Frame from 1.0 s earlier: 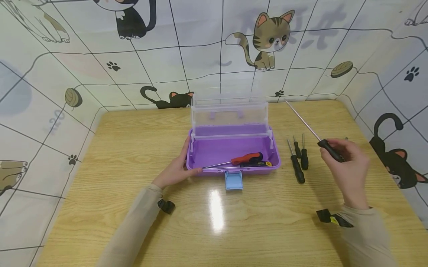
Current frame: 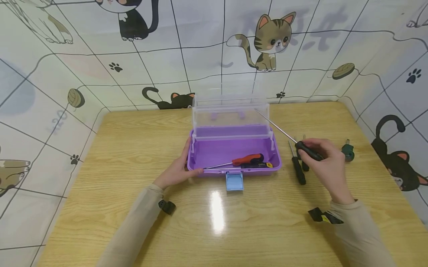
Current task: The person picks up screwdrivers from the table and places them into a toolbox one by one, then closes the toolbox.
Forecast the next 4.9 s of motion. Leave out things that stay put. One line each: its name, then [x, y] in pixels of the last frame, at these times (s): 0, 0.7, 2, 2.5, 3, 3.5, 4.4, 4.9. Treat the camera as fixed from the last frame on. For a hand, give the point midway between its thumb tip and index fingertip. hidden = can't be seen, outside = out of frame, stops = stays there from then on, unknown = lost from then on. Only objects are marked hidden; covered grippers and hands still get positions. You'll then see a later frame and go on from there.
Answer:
long black-handled screwdriver: [295, 142] [281, 143] [262, 145] [255, 147] [248, 151] [239, 157] [235, 153] [235, 144]
right hand: [305, 147] [293, 148] [276, 148] [271, 149] [263, 151] [252, 154] [248, 153] [259, 151]

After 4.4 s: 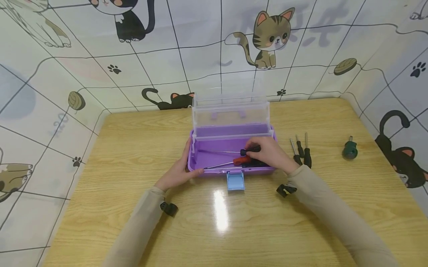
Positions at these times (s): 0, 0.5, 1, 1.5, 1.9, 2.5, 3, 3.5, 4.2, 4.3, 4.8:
long black-handled screwdriver: [235, 152] [235, 143] [235, 139] stops
right hand: [249, 152] [259, 151] [273, 148] [284, 147] [292, 148] [299, 157] [303, 162] [303, 165] [301, 166] [302, 165] [304, 161]

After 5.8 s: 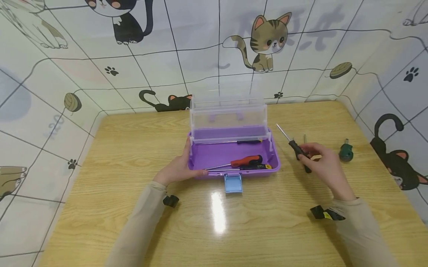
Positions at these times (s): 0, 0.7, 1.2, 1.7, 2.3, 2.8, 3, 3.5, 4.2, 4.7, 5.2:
medium screwdriver with dark contoured handle: [294, 145] [286, 144] [286, 136] [278, 136] [268, 136] [261, 133] [258, 133] [254, 131] [244, 129] [235, 129] [231, 129]
right hand: [303, 151] [295, 150] [296, 142] [289, 141] [279, 140] [272, 137] [270, 136] [265, 134] [255, 131] [246, 130] [242, 129]

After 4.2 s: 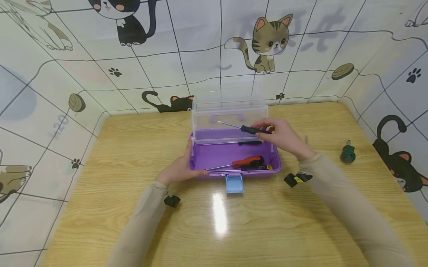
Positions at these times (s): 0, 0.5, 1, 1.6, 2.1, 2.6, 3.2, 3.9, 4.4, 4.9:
medium screwdriver with dark contoured handle: [245, 129] [236, 130] [232, 129] stops
right hand: [257, 132] [247, 131] [243, 130] [241, 130] [250, 125] [263, 124] [279, 126] [290, 132] [292, 137] [295, 139]

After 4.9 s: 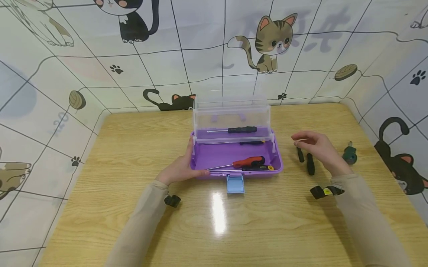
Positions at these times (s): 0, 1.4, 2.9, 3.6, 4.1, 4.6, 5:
right hand: [297, 139] [309, 144] [316, 154] [315, 159] [312, 159] [315, 159] [316, 158]

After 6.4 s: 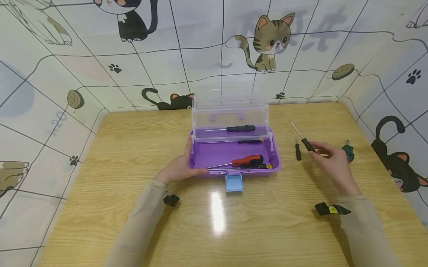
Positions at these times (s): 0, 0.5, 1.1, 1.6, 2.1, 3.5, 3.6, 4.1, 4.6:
small black-handled screwdriver: [305, 142] [295, 137] [282, 134] [273, 131] [262, 130] [242, 129] [241, 129] [238, 130] [238, 135]
right hand: [313, 147] [303, 141] [290, 137] [281, 134] [272, 133] [252, 130] stops

